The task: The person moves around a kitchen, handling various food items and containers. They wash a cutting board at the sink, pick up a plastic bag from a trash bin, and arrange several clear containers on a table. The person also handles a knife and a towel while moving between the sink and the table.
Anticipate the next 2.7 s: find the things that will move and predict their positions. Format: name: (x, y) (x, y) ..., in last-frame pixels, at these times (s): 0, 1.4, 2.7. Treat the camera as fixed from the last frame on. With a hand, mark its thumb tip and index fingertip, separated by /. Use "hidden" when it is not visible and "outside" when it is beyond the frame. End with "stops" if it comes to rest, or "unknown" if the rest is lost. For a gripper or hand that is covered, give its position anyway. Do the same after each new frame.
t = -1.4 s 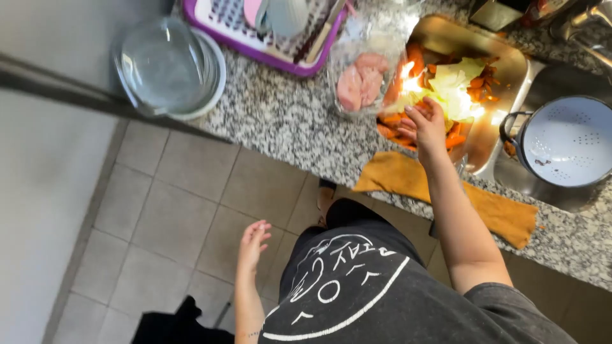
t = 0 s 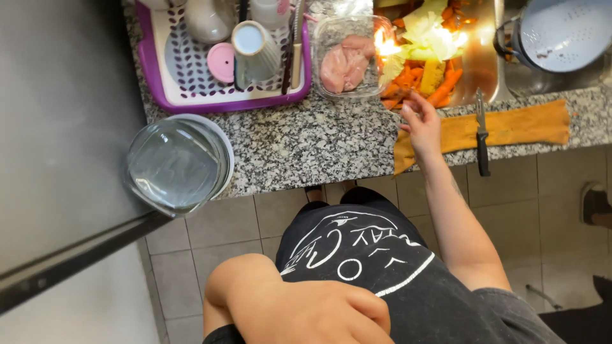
left hand: outside (608, 214)/(601, 188) outside
right hand: (406, 107)/(411, 92) outside outside

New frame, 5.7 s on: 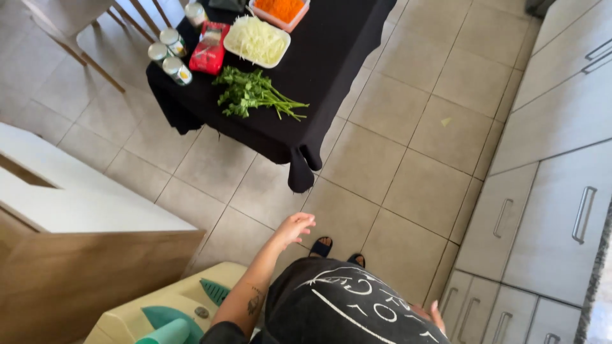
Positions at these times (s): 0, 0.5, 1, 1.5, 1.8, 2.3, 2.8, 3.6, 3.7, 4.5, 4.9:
left hand: (312, 217)/(314, 219) (306, 226)/(310, 226) (307, 229)/(310, 229) (308, 231)/(311, 231) stops
right hand: (434, 300)/(405, 307) (425, 264)/(422, 264) (419, 308)/(416, 296) (411, 292)/(411, 296) (412, 295)/(417, 300) (410, 291)/(411, 295) stops

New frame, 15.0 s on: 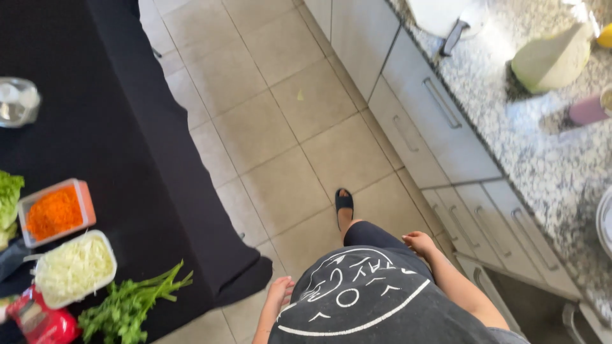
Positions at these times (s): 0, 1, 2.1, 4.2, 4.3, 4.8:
left hand: (291, 277)/(293, 278) (242, 121)/(243, 129) outside outside outside outside
right hand: (402, 236)/(404, 239) (343, 66)/(347, 73) outside unknown

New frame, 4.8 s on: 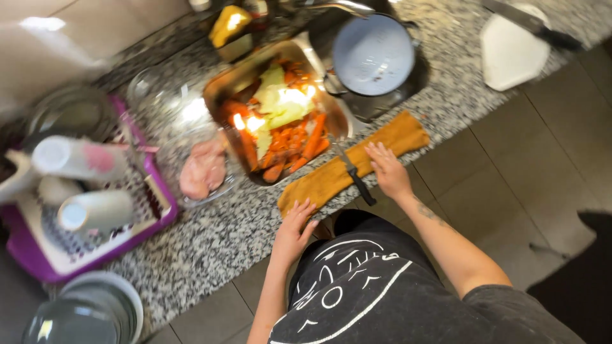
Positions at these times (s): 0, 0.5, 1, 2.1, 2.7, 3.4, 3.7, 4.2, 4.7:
white plastic cutting board: (514, 48) (514, 48) (514, 48) (503, 53) (427, 45) (345, 70) (336, 74) (319, 77) (336, 69)
large black-handled chef's knife: (531, 25) (531, 25) (531, 25) (521, 1) outside stops
chrome kitchen faucet: (335, 6) (335, 6) (335, 6) (335, 6) (335, 6) (326, 25) (330, 21) outside (332, 4)
left hand: (315, 224)/(314, 205) (328, 212)/(326, 188) (418, 175)/(415, 167) (498, 55)/(490, 65) (503, 45)/(494, 63) outside outside outside (384, 30)/(365, 23)
right hand: (371, 163)/(364, 150) (431, 149)/(443, 120) (514, 146)/(522, 127) (568, 13)/outside (512, 33)/(488, 20) (384, 13)/(369, 22) (365, 19)/(359, 29) (360, 20)/(358, 30) (370, 26)/(360, 23)

